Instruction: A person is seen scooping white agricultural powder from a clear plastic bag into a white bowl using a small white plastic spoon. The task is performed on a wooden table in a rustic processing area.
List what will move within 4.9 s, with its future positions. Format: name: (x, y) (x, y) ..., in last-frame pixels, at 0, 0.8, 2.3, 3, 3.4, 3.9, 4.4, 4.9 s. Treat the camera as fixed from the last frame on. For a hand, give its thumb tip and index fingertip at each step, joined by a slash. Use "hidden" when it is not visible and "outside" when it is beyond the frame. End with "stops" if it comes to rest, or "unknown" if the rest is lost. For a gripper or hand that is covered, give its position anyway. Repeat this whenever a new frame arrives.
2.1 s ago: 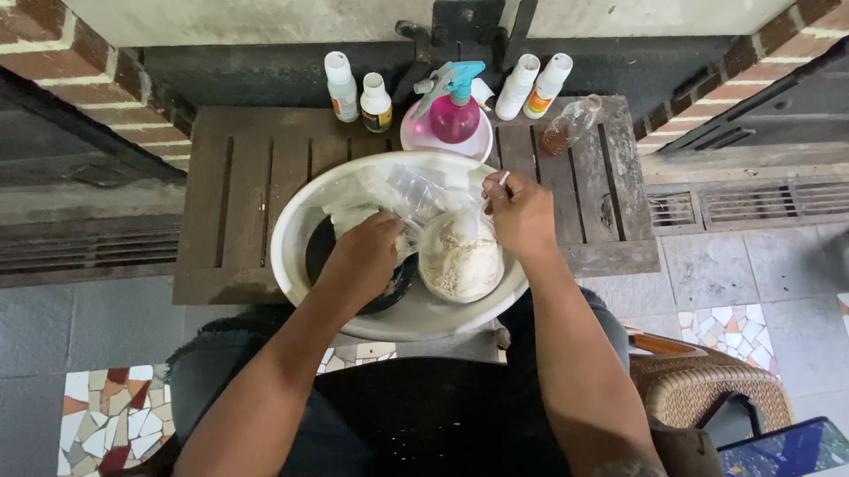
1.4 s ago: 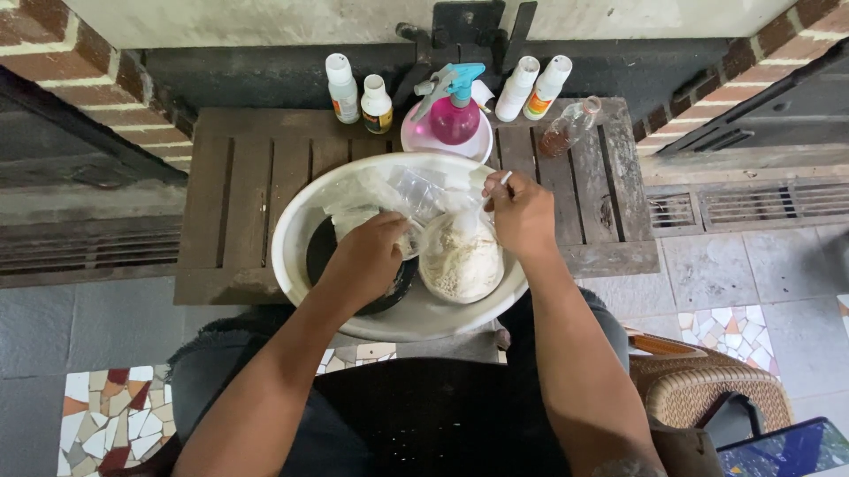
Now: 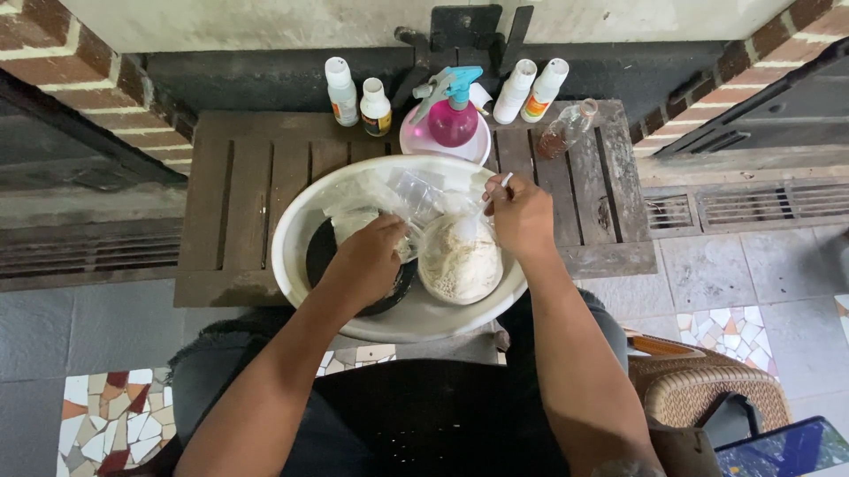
small white plastic spoon: (483, 207) (465, 215) (472, 208) (483, 203) (472, 211) (461, 209) (469, 206) (471, 208)

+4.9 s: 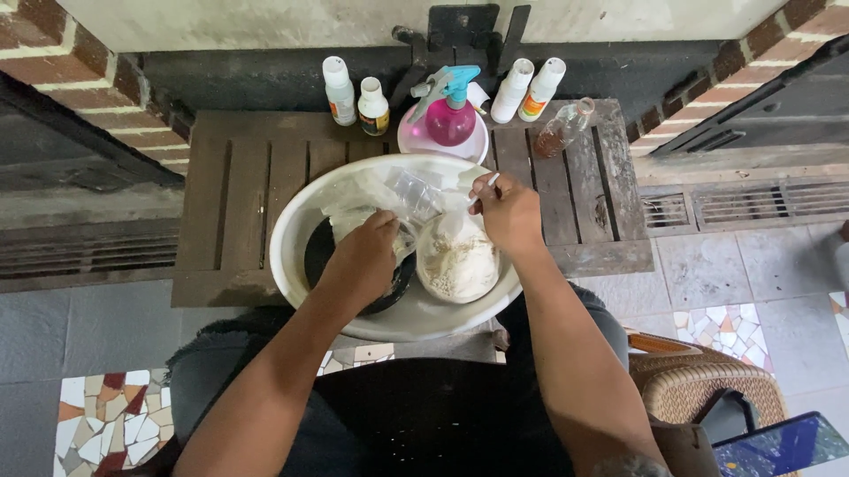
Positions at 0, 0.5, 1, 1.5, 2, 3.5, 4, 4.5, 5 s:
small white plastic spoon: (470, 205) (478, 205) (425, 225) (475, 204) (474, 210) (484, 207) (423, 230) (471, 202) (469, 208)
right hand: (477, 184)/(470, 191) (501, 174)/(488, 186) (429, 218)/(423, 219) (483, 188)/(475, 193) (479, 194)/(474, 200) (506, 176)/(493, 187) (431, 221)/(423, 220) (480, 185)/(471, 191) (472, 193)/(470, 200)

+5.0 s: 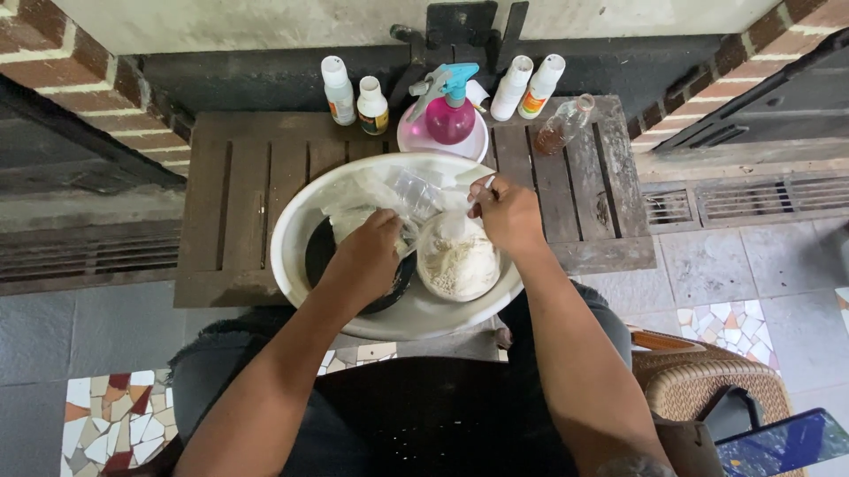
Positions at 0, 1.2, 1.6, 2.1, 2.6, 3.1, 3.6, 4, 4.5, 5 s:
small white plastic spoon: (468, 207) (471, 205) (471, 205) (481, 205) (421, 229) (459, 206) (463, 208) (463, 208) (475, 203) (473, 204)
right hand: (471, 192)/(469, 199) (479, 186)/(473, 194) (477, 186)/(473, 195) (503, 179)/(490, 186) (430, 221)/(420, 220) (464, 190)/(456, 196) (470, 191)/(462, 199) (469, 192)/(464, 198) (485, 182)/(477, 190) (479, 189)/(474, 195)

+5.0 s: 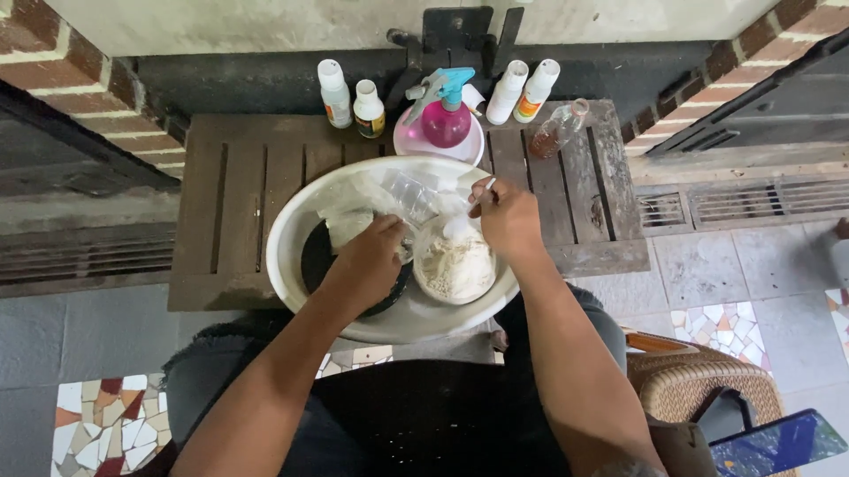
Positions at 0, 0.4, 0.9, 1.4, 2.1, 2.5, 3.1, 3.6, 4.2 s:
small white plastic spoon: (470, 208) (478, 206) (477, 211) (484, 206) (431, 223) (456, 211) (461, 211) (465, 206) (464, 219)
right hand: (475, 193)/(471, 198) (485, 188)/(481, 198) (484, 189)/(478, 201) (507, 182)/(495, 193) (445, 212)/(436, 228) (462, 195)/(457, 198) (471, 196)/(461, 199) (474, 191)/(466, 194) (467, 201)/(464, 213)

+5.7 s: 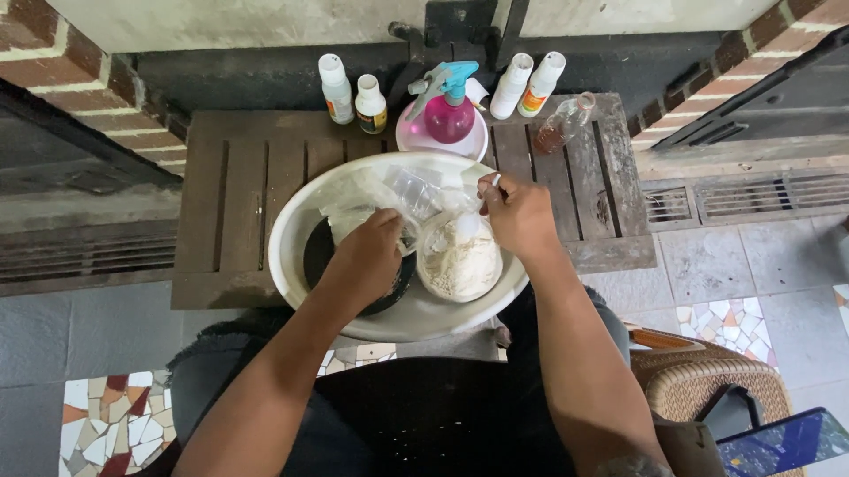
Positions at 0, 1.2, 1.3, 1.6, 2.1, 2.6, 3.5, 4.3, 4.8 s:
small white plastic spoon: (479, 207) (485, 202) (488, 201) (482, 203) (420, 228) (471, 201) (471, 205) (476, 205) (482, 204)
right hand: (483, 187)/(479, 189) (494, 182)/(487, 190) (499, 175)/(489, 184) (504, 172)/(490, 185) (431, 221)/(425, 230) (482, 182)/(472, 185) (481, 190)/(473, 198) (482, 187)/(477, 193) (499, 177)/(488, 184)

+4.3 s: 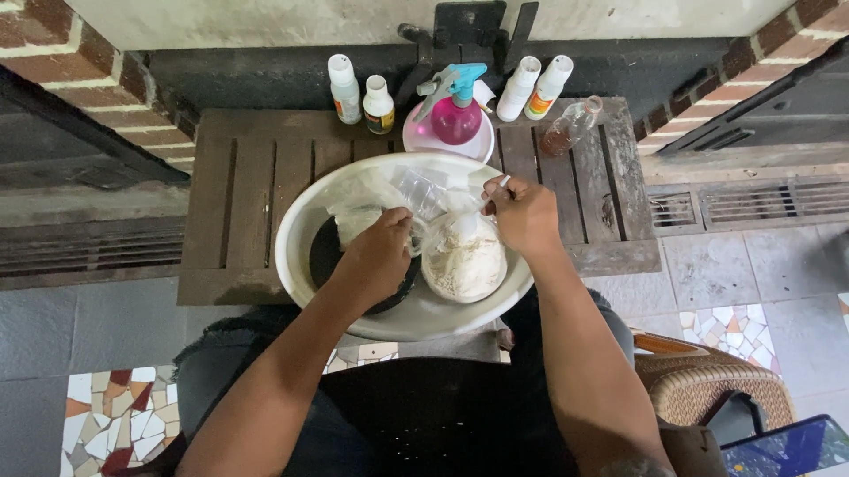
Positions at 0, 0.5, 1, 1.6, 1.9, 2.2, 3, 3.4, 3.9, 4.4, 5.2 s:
small white plastic spoon: (483, 205) (489, 205) (456, 212) (469, 207) (468, 209) (463, 216) (469, 225) (472, 226) (477, 223) (473, 222) (479, 217)
right hand: (489, 187)/(484, 194) (507, 178)/(495, 185) (465, 195)/(456, 197) (482, 192)/(471, 195) (479, 197)/(471, 203) (475, 207)/(462, 207) (478, 218)/(472, 224) (483, 219)/(480, 225) (485, 209)/(480, 216) (479, 209)/(476, 220) (487, 202)/(482, 207)

